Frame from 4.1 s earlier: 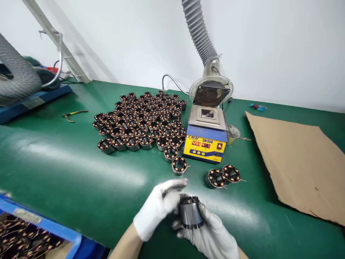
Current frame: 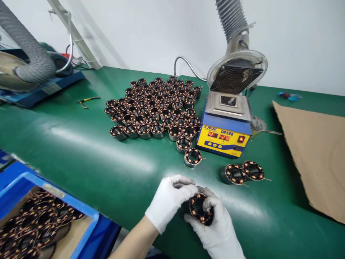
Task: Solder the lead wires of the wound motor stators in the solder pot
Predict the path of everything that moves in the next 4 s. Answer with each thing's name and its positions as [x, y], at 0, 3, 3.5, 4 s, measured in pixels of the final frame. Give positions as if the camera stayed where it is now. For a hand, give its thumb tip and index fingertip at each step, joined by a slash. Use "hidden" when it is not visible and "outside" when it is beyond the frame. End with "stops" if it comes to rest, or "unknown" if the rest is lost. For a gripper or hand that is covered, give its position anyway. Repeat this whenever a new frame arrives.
copper-wound motor stator: [201, 209] [261, 76] [268, 122] [249, 164]
right hand: [189, 211]/[201, 207] [264, 55]/[260, 65] [240, 126]/[261, 99] [239, 161]/[249, 136]

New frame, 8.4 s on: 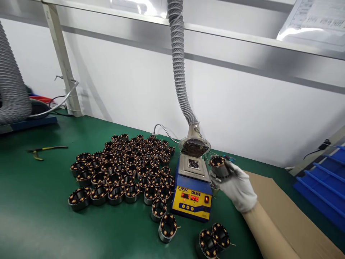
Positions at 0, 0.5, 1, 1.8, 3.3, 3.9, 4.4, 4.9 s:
copper-wound motor stator: [220, 168] [199, 230] outside outside hidden outside stops
copper-wound motor stator: [168, 228] [168, 228] [168, 228] [168, 228] [168, 228] [168, 228] outside outside
right hand: [225, 161]/[223, 161] [204, 222]/[179, 228] outside/[187, 228] [184, 258]/outside unknown

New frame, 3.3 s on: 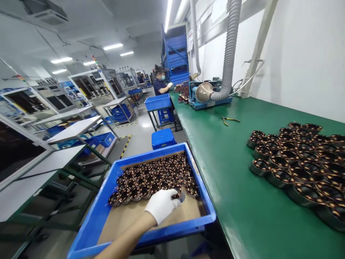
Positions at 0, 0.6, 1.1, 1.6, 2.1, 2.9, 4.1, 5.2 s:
copper-wound motor stator: [178, 194] [180, 186] stops
left hand: [178, 205]/[183, 203] [255, 237]/[260, 226] outside unknown

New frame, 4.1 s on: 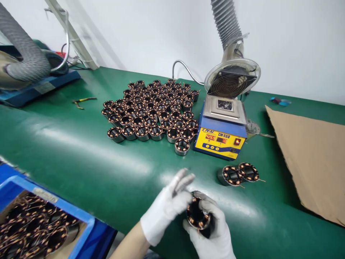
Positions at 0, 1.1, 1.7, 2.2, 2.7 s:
left hand: [195, 190]/[192, 175] [189, 198]/[191, 197] [193, 194]/[192, 191] [196, 190]/[194, 184] [193, 192]/[190, 190]

